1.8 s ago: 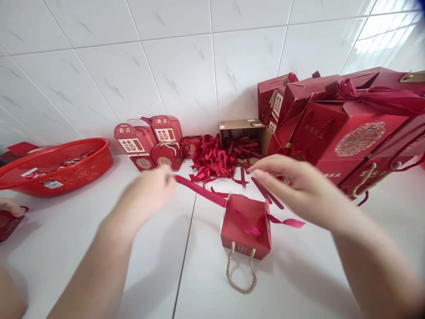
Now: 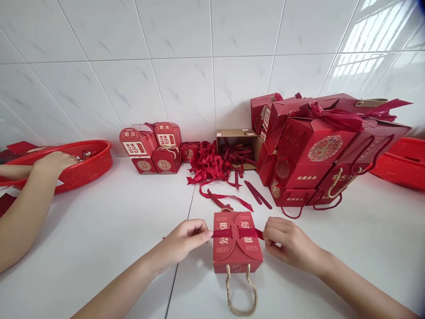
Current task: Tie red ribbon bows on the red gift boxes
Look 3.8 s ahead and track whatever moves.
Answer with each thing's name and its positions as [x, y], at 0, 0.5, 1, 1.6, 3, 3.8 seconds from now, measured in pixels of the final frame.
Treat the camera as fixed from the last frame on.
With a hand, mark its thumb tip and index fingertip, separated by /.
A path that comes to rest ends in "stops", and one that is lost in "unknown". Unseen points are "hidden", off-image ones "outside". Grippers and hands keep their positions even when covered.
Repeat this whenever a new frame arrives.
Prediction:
red satin ribbon: [236, 233] [238, 229] [236, 223] [239, 226] [231, 189] [239, 228]
left hand: [215, 228]/[203, 242] [201, 256]/[201, 271] [178, 219]/[177, 214] [193, 177]/[202, 171] [214, 183]/[209, 148] [195, 233]/[196, 214]
right hand: [272, 234]/[273, 248] [273, 269]/[281, 274] [296, 217]/[286, 217] [288, 164]/[278, 168] [261, 196]/[245, 191] [293, 230]/[288, 212]

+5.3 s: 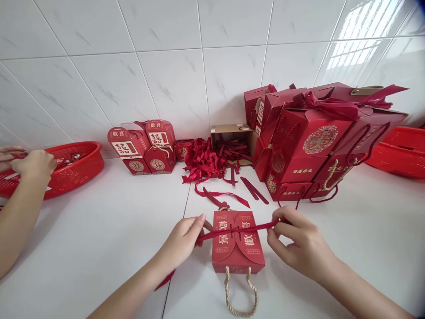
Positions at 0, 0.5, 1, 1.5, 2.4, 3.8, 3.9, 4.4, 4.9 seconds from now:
red gift box with gold rope handle: [237, 242] [237, 242] [237, 242] [237, 242] [237, 242] [296, 238] [312, 236] [308, 208] [305, 206]
red satin ribbon: [236, 230] [239, 227] [242, 235] [234, 234] [237, 237] [296, 217] [312, 215] [312, 189] [310, 190]
left hand: [210, 222]/[206, 242] [234, 231]/[247, 229] [231, 236]/[247, 245] [218, 226]/[221, 232] [217, 218]/[208, 234] [278, 214]/[263, 219] [293, 210]/[278, 214] [293, 186]/[275, 182] [207, 179]/[202, 167]
right hand: [275, 226]/[282, 243] [244, 229]/[247, 240] [249, 249]/[254, 248] [255, 248]/[264, 246] [265, 257]/[272, 259] [300, 256]/[303, 221] [316, 247]/[320, 220] [315, 215]/[324, 202] [327, 228]/[354, 208]

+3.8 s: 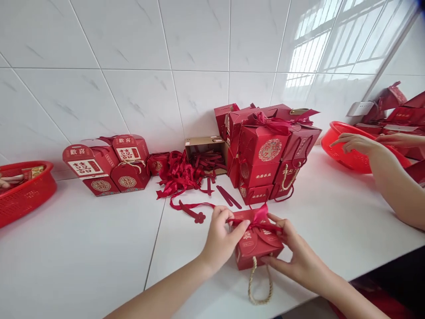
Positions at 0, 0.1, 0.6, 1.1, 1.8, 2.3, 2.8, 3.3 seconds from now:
red gift box with gold rope handle: [256, 239] [270, 235] [270, 210] [267, 209] [259, 207] [250, 209] stops
red satin ribbon: [257, 221] [270, 216] [272, 194] [270, 195] [265, 194] stops
left hand: [245, 220]/[233, 226] [258, 214]/[245, 219] [258, 192]/[244, 190] [184, 194]/[178, 182] [181, 197]/[180, 194] [181, 197]/[180, 194] [179, 197]/[178, 193] [173, 191]/[173, 191]
right hand: [266, 255]/[266, 223] [278, 245]/[280, 220] [278, 216]/[284, 203] [285, 226]/[298, 206] [273, 218]/[274, 223] [234, 225]/[228, 204] [219, 128]/[227, 120] [192, 179]/[191, 173]

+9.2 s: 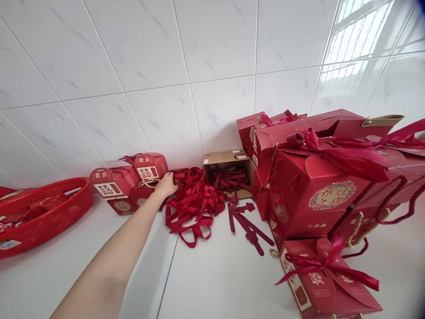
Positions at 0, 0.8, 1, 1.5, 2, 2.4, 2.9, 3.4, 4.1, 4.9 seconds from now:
small red gift box with red cord handle: [177, 178] [171, 191] [193, 280] [198, 315] outside outside outside outside outside outside
left hand: [180, 179]/[177, 174] [166, 178]/[167, 178] [160, 275]/[169, 275] [192, 309]/[197, 268] outside outside outside outside outside/[166, 310] [147, 310]/[154, 304]

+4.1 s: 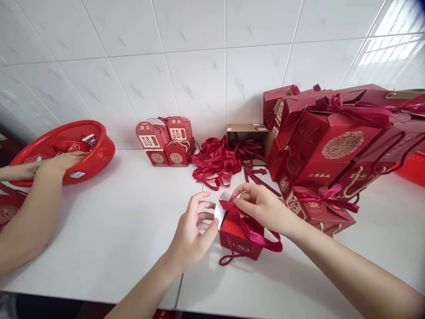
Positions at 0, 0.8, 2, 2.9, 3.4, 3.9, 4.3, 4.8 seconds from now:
red satin ribbon: [252, 230] [237, 213] [241, 214] [241, 208] [242, 198] [248, 170] [242, 182] [244, 187]
left hand: [219, 219]/[212, 197] [196, 202]/[198, 203] [213, 241]/[221, 243] [193, 205]/[186, 207] [212, 170]/[211, 166] [248, 171]/[243, 191] [233, 175]/[232, 169] [232, 172]/[237, 176]
right hand: [233, 201]/[233, 202] [264, 214]/[264, 204] [272, 246]/[269, 254] [283, 198]/[280, 200] [276, 161]/[273, 169] [245, 174]/[243, 180] [254, 177]/[242, 179] [254, 187]/[241, 183]

